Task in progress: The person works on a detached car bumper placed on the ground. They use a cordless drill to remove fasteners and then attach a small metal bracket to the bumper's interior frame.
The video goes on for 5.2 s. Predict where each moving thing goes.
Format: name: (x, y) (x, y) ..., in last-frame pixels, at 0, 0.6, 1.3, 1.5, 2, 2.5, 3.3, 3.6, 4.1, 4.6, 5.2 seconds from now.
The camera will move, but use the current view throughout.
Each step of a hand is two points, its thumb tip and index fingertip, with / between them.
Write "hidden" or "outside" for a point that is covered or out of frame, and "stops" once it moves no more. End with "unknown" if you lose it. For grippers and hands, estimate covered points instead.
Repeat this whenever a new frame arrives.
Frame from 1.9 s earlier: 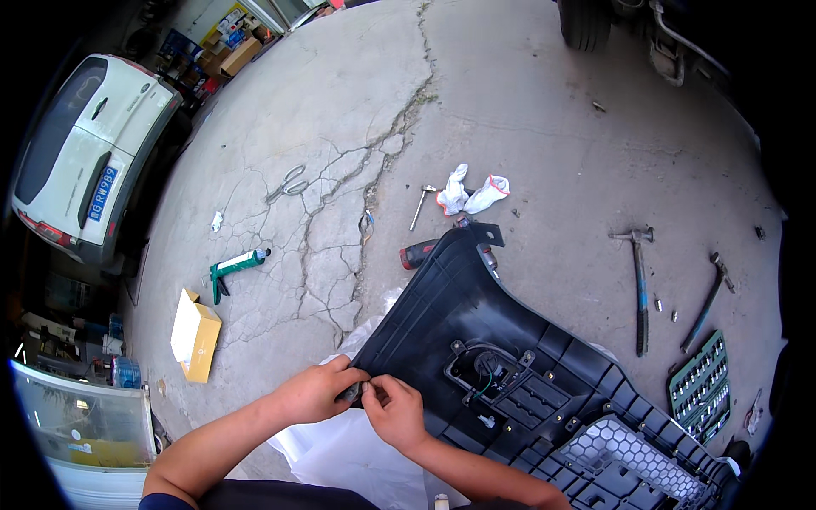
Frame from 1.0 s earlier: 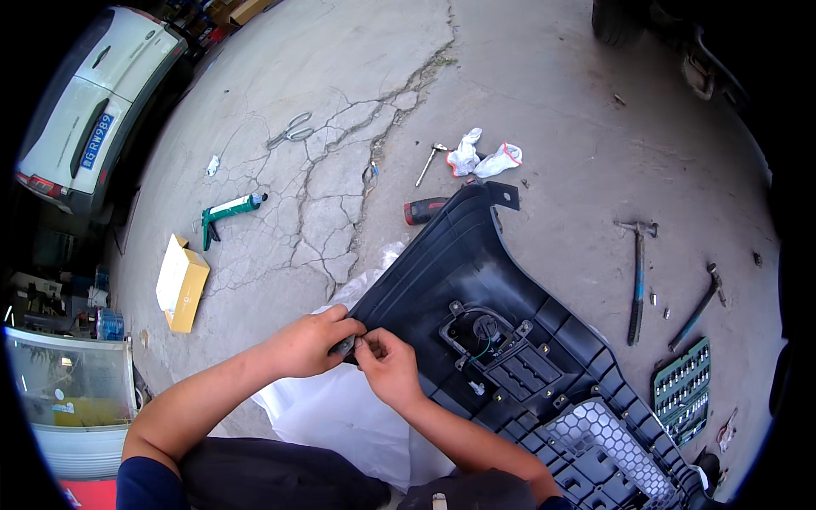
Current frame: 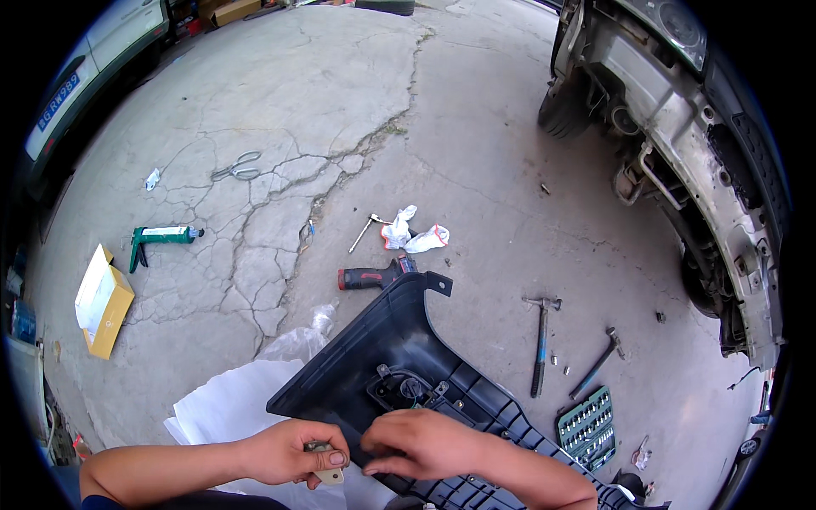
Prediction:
blue and red cordless drill: (380, 274) (393, 275) (613, 323) (653, 457) outside outside outside outside outside outside (405, 485)
small metal bracket: (326, 467) (257, 469) (298, 467) outside outside outside outside outside outside (301, 462) hidden
small brass screw: hidden hidden hidden hidden hidden hidden (342, 505) (369, 506) (372, 507) (403, 460) (341, 440)
left hand: (347, 457)/(343, 466) (269, 464)/(277, 466) (333, 467)/(342, 460) outside outside outside (319, 487)/(343, 497) (347, 501)/(365, 501) outside/(379, 502) (295, 459)/(317, 443) (306, 438)/(314, 437)
right hand: (374, 459)/(382, 444) (419, 293)/(422, 282) (610, 350)/(631, 337) (614, 482)/(639, 444) outside/(517, 486) outside/(418, 427) outside outside outside outside/(451, 499) (382, 504)/(381, 475)

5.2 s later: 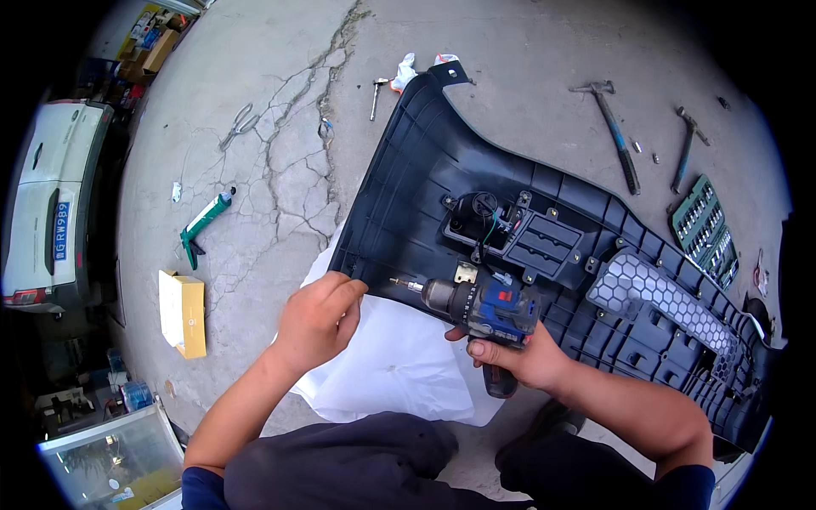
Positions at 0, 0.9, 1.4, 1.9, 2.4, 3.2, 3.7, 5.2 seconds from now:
blue and red cordless drill: (490, 311) (547, 348) (463, 316) (452, 322) (455, 303) (436, 290) (435, 292) (427, 294)
small metal bracket: hidden (396, 298) (355, 284) (362, 269) (363, 262) stops
small brass screw: (394, 280) (448, 319) (371, 284) (375, 289) (382, 268) (371, 258) (372, 259) hidden
left hand: (357, 297)/(361, 288) (386, 295)/(395, 277) (347, 297)/(353, 275) (344, 285)/(360, 258) (344, 272)/(371, 232) stops
right hand: (470, 350)/(463, 315) (526, 387)/(519, 353) (436, 351)/(434, 319) (432, 352)/(432, 331) (431, 332)/(432, 317) (411, 322)/(414, 302) (409, 323)/(415, 307) (415, 320)/(415, 305)

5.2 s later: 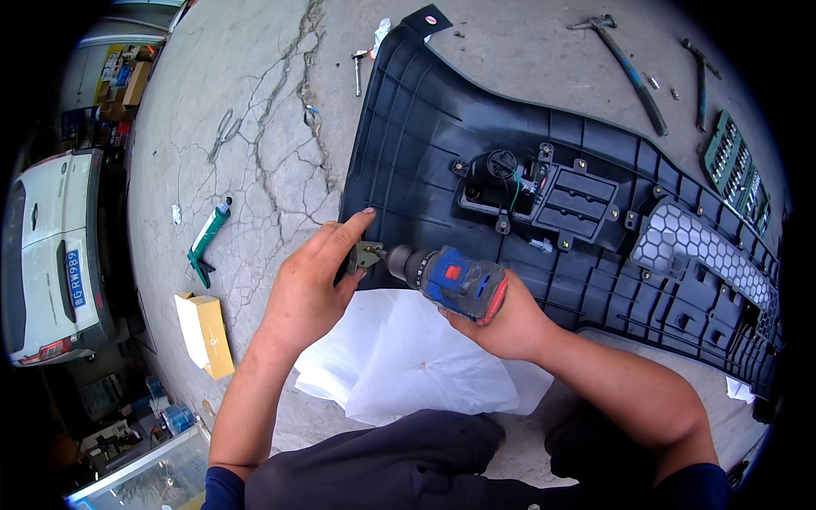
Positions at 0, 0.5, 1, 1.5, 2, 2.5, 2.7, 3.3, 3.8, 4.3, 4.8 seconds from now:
blue and red cordless drill: (454, 280) (452, 287) (452, 288) (454, 286) (459, 277) (485, 273) (515, 282) (616, 352) (689, 373) hidden outside
small metal bracket: (367, 255) (368, 256) (365, 260) (365, 262) (365, 259) (374, 316) (378, 336) (388, 386) (327, 233) (421, 305) (528, 383)
left hand: (354, 276)/(369, 214) (355, 274)/(372, 215) (354, 275)/(371, 217) (358, 278)/(374, 222) (360, 275)/(372, 228) (362, 256)/(370, 238) (375, 250)/(386, 240) (394, 377)/(401, 375) (324, 224)/(323, 225) (455, 18)/(458, 16) (668, 466)/(666, 466)
right hand: (444, 313)/(442, 294) (444, 314)/(444, 295) (442, 315)/(440, 297) (442, 316)/(441, 297) (442, 315)/(440, 289) (465, 316)/(460, 247) (494, 328)/(489, 276) (623, 389)/(618, 367) (680, 411)/(679, 395) unknown

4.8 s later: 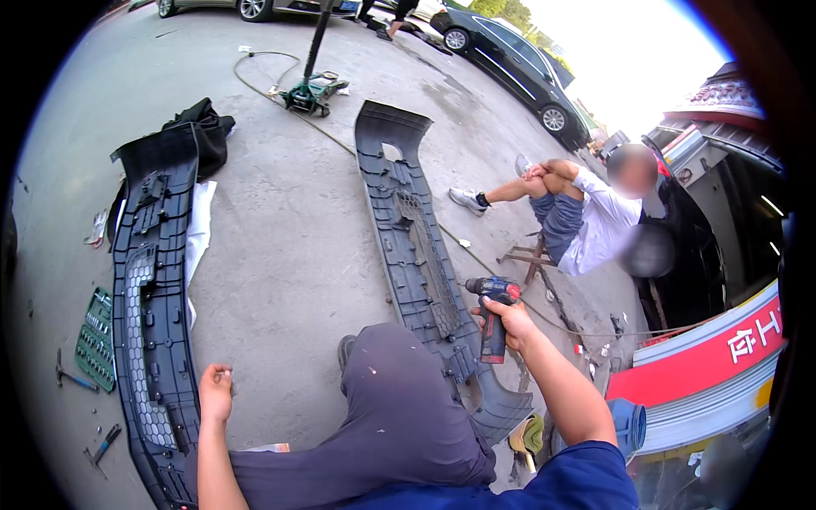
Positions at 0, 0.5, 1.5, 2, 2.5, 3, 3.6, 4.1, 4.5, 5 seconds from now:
blue and red cordless drill: (495, 306) (479, 359) (451, 335) (448, 331) (449, 332) (451, 333) (457, 329) (473, 343) (477, 346) (477, 348)
small metal bracket: (269, 495) (265, 412) (278, 405) hidden hidden hidden hidden (416, 341) (413, 344) (410, 348)
left hand: (228, 374)/(229, 373) (261, 405)/(265, 402) (274, 396)/(280, 396) (280, 391)/(285, 391) (336, 355)/(334, 356) (423, 332)/(422, 324) (426, 329)/(425, 326) (427, 327)/(434, 329) (425, 329)/(430, 331) (423, 334)/(429, 335)
right hand: (487, 305)/(485, 306) (473, 352)/(469, 358) (440, 332)/(441, 338) (436, 329)/(439, 337) (438, 333)/(441, 339) (440, 335)/(443, 339) (449, 328)/(449, 333) (466, 338)/(464, 346) (469, 341)/(468, 349) (472, 341)/(469, 348)

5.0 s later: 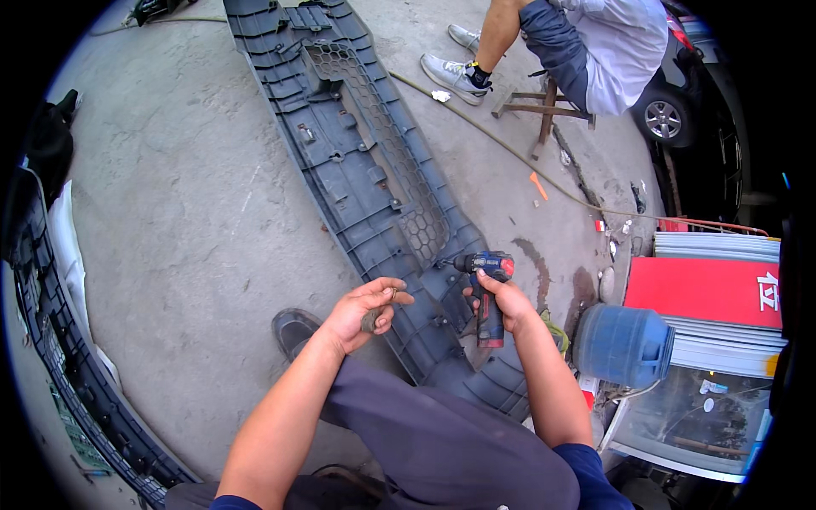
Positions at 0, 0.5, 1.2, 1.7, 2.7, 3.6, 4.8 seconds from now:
blue and red cordless drill: (488, 280) (488, 281) (488, 282) (484, 270) (491, 277) (406, 338) hidden
small metal bracket: (371, 320) (360, 324) (366, 322) hidden hidden hidden (269, 406)
left hand: (390, 288)/(403, 285) (382, 291)/(396, 286) (377, 294)/(385, 288) (378, 287)/(387, 282) (382, 293)/(384, 290) (343, 316)/(340, 310) (284, 347)/(295, 321)
right hand: (479, 271)/(473, 278) (482, 271)/(474, 276) (477, 274)/(473, 281) (467, 268)/(469, 274) (474, 274)/(475, 280) (438, 333)/(418, 305) (329, 359)/(325, 341)

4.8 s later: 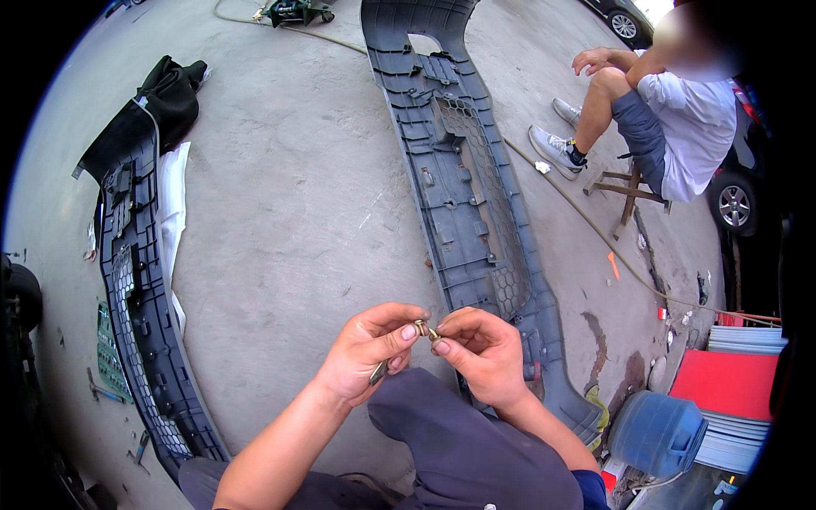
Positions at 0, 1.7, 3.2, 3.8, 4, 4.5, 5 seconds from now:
blue and red cordless drill: hidden hidden hidden (483, 366) (483, 369) (483, 374) (573, 356)
small metal bracket: (379, 372) hidden hidden (286, 416) (359, 377) (371, 383) (367, 385)
small brass screw: (433, 335) outside hidden hidden hidden hidden hidden
right hand: (439, 347)/(440, 333) outside outside (316, 377)/(306, 362) (458, 349)/(457, 331) (492, 380)/(485, 349) (561, 354)/(561, 353)

